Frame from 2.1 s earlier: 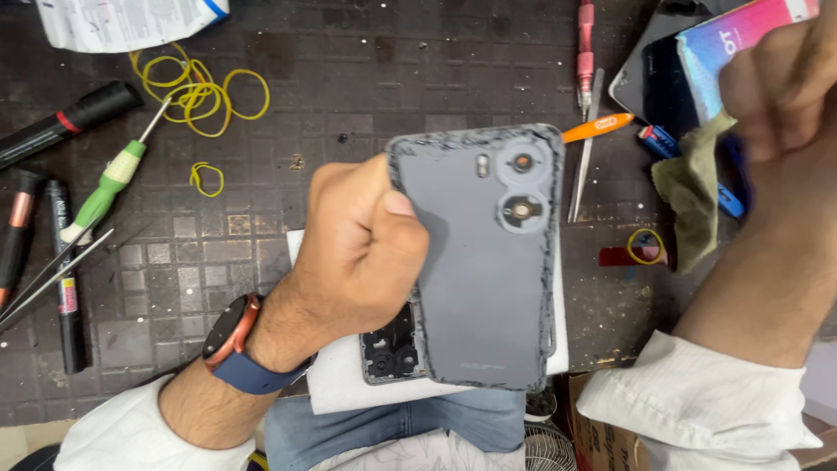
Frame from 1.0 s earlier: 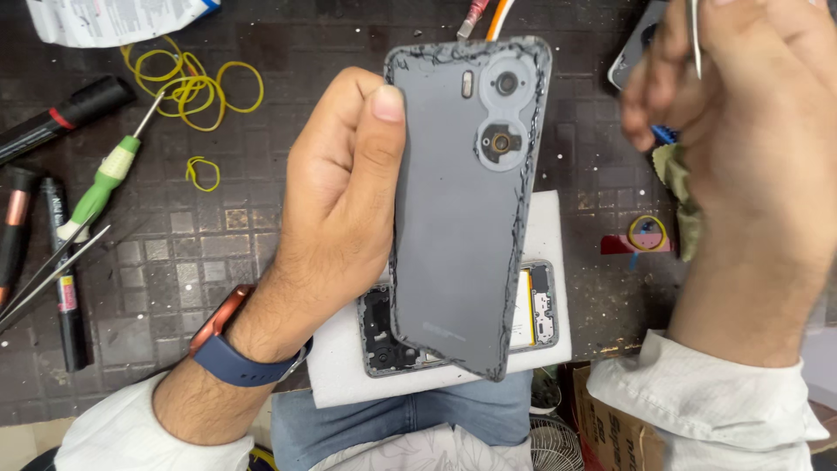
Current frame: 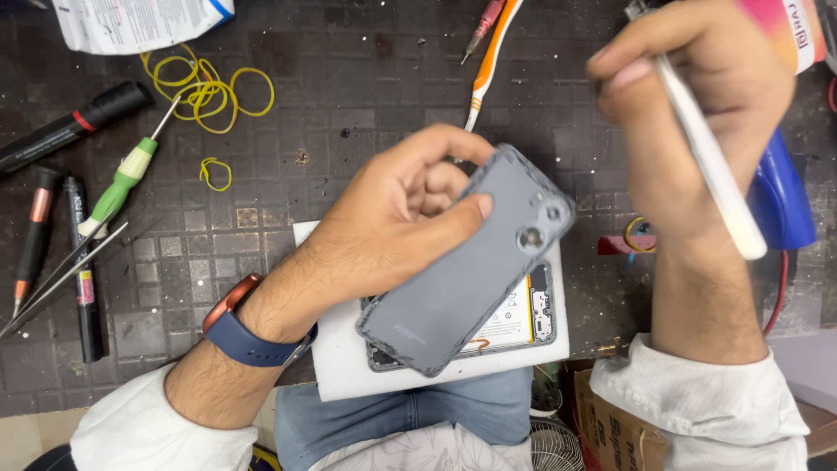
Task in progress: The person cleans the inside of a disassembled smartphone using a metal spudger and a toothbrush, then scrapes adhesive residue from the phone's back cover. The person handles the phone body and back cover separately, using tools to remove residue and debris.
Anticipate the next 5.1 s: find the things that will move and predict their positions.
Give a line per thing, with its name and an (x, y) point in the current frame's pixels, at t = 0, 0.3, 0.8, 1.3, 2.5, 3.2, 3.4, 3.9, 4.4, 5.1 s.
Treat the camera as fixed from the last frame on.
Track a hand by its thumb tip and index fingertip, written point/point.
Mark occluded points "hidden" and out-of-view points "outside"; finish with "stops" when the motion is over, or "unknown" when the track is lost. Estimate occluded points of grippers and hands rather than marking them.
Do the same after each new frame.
grey phone back cover: (468, 262) (487, 219) (505, 235) (506, 300) (499, 293) (505, 290) (502, 291) (503, 295) (507, 290) (505, 282)
metal tweezers: (700, 137) (602, 155) (662, 87) (640, 55) (538, 292) (538, 296) (535, 296) (530, 300) (534, 300) (523, 306)
left hand: (481, 207)/(489, 168) (463, 188)/(461, 148) (480, 231)/(478, 168) (494, 294)/(500, 229) (480, 246)/(488, 209) (472, 232)/(486, 213) stops
right hand: (612, 82)/(610, 55) (548, 219)/outside (674, 71)/outside (619, 81)/(634, 61) (509, 283)/(518, 272) (494, 291)/(501, 278) (491, 290)/(497, 277) (491, 291)/(496, 280) (496, 295)/(503, 285) (487, 291)/(495, 288)

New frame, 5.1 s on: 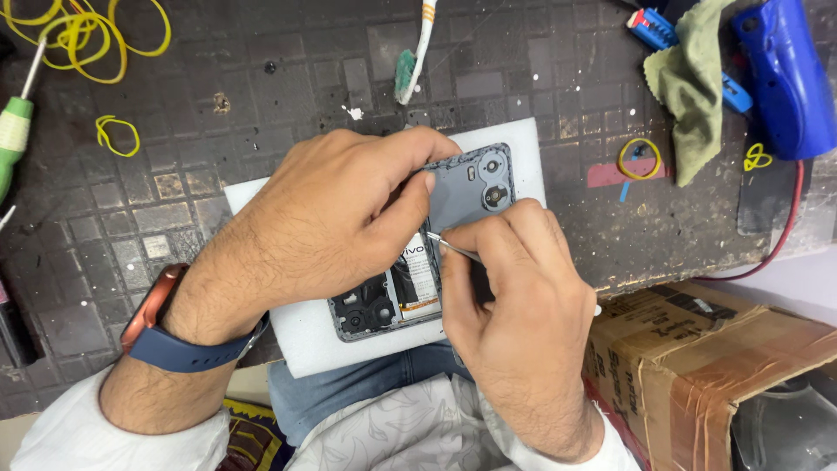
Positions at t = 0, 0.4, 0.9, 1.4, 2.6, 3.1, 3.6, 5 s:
grey phone back cover: (471, 235) (471, 243) (470, 245) (474, 255) (488, 239) (585, 217) (565, 267) (496, 325)
metal tweezers: (490, 264) (483, 260) (489, 259) (498, 266) (713, 306) (689, 293) (695, 252) (578, 201)
left hand: (425, 182)/(447, 158) (428, 182)/(449, 154) (432, 182)/(449, 155) (434, 184)/(452, 158) (434, 165)/(459, 165) (432, 248)/(475, 199) (432, 338)/(460, 295) (458, 285)/(452, 204)
right hand: (451, 248)/(459, 245) (454, 246)/(464, 239) (455, 243)/(471, 241) (469, 245)/(485, 244) (659, 340)/(663, 315) (673, 347)/(645, 301) (672, 299)/(647, 276) (552, 230)/(569, 230)

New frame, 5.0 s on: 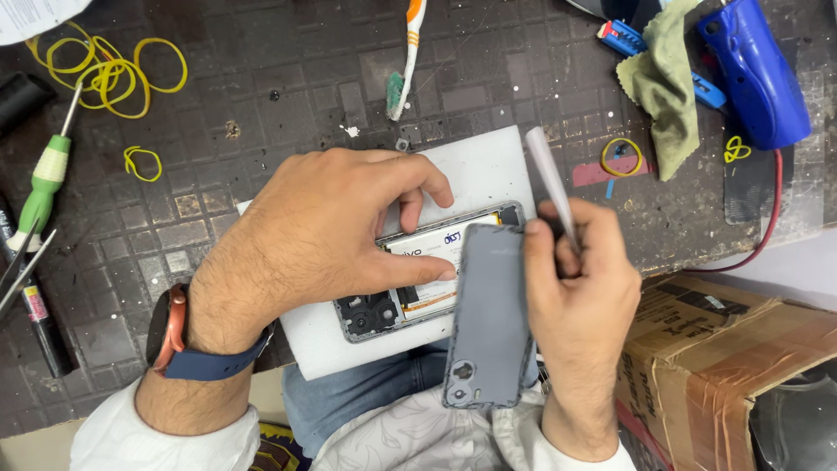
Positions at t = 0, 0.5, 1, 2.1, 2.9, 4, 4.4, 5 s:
grey phone back cover: (489, 317) (477, 255) (463, 255) (456, 258) stops
metal tweezers: (557, 196) (586, 175) (686, 215) (539, 279) (529, 288) (531, 290) (533, 292) (527, 289)
left hand: (445, 277)/(436, 204) (459, 246)/(438, 198) (437, 248)/(437, 193) (437, 259)/(446, 214) (434, 258)/(445, 215) (432, 252)/(444, 215) stops
right hand: (535, 224)/(551, 223) (579, 204)/(571, 222) (656, 233)/(632, 236) (488, 250)/(515, 249) (480, 262)/(506, 259) (484, 259)/(512, 263) stops

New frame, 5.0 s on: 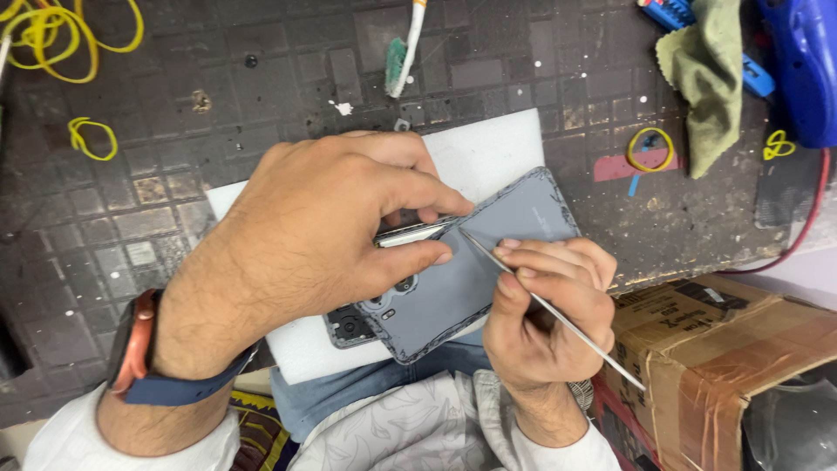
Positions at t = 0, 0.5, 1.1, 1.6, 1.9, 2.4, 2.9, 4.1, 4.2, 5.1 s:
grey phone back cover: (468, 266) (468, 266) (468, 266) (468, 265) (467, 266) (468, 264) (469, 266) (472, 262) (489, 243) (549, 239)
metal tweezers: (552, 309) (552, 310) (550, 311) (547, 311) (554, 312) (545, 306) (549, 309) (661, 358) (703, 365) (619, 335)
left hand: (442, 257)/(460, 214) (442, 257)/(460, 214) (442, 254)/(457, 214) (443, 253)/(454, 212) (442, 254)/(453, 213) (445, 256)/(453, 214) (448, 256)/(457, 217) (459, 218)/(454, 205) (455, 205)/(453, 195) (488, 210)/(465, 205)
right hand: (503, 265)/(534, 272) (501, 263)/(533, 271) (499, 264)/(527, 270) (496, 262)/(523, 269) (499, 266)/(532, 270) (491, 261)/(530, 266) (496, 262)/(534, 269) (664, 348)/(648, 325) (704, 356)/(657, 334) (584, 276)/(549, 260)

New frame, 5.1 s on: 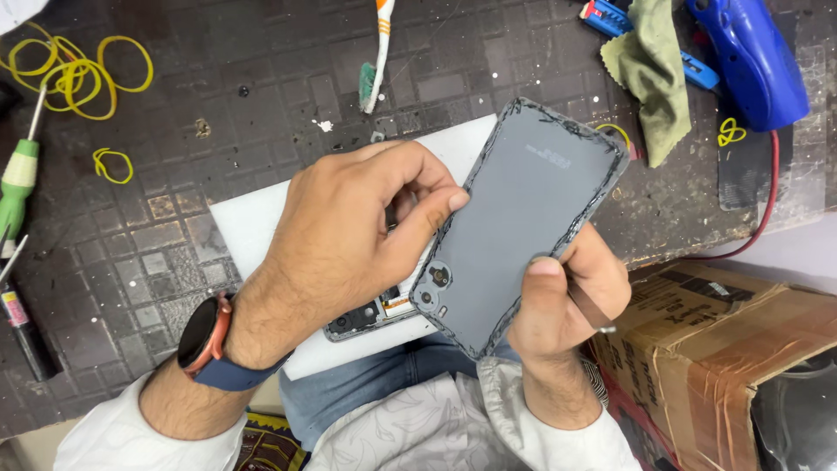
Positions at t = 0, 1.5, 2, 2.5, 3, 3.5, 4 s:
grey phone back cover: (518, 225) (526, 200) (529, 202) (524, 205) (518, 200) (510, 203) (512, 208)
metal tweezers: (588, 306) (599, 287) (597, 300) (592, 297) (578, 275) (571, 274) (582, 277)
left hand: (461, 202)/(442, 200) (469, 193)/(439, 189) (450, 198)/(447, 194) (442, 196)/(440, 190) (440, 190)/(432, 182) (432, 173)/(420, 168) (331, 137)/(343, 195)
right hand: (550, 254)/(526, 248) (553, 238)/(526, 214) (554, 247)/(528, 220) (550, 239)/(523, 228) (547, 230)/(520, 228) (543, 235)/(520, 237) (545, 232)/(519, 225)

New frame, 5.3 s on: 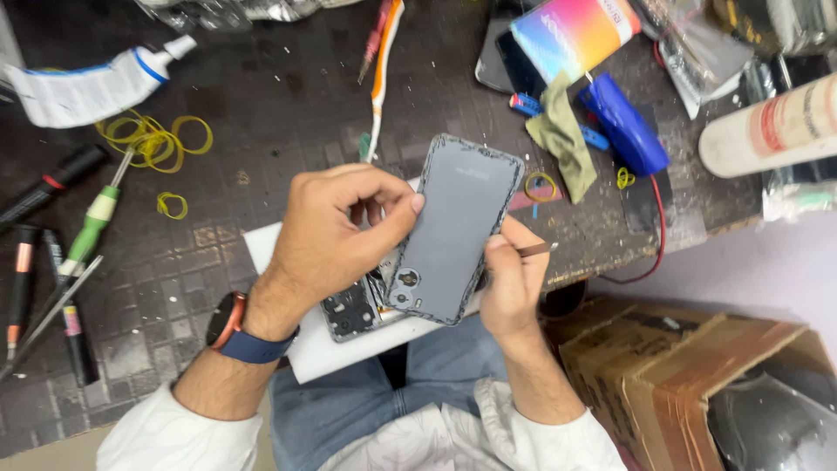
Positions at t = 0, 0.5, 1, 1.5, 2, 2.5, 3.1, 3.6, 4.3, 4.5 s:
grey phone back cover: (454, 228) (421, 191) (433, 180) (424, 166) (433, 145) (445, 138) (433, 147) stops
metal tweezers: (530, 250) (481, 102) (489, 118) (476, 113) (488, 94) (521, 53) (514, 82) (515, 81) (517, 72) (518, 75)
left hand: (414, 202)/(408, 199) (381, 163)/(381, 174) (384, 165)/(387, 167) (375, 149)/(377, 154) (383, 225)/(374, 230) (340, 148)/(334, 181) (397, 196)/(362, 214) (391, 197)/(366, 212) (382, 198)/(365, 206) (384, 191)/(368, 200)
right hand: (503, 235)/(471, 212) (465, 95)/(478, 126) (449, 120)/(467, 147) (443, 110)/(470, 136) (457, 89)/(475, 122) (475, 79)/(461, 108) (471, 86)/(452, 114) (470, 86)/(456, 116) (473, 80)/(460, 111) (471, 83)/(464, 114)

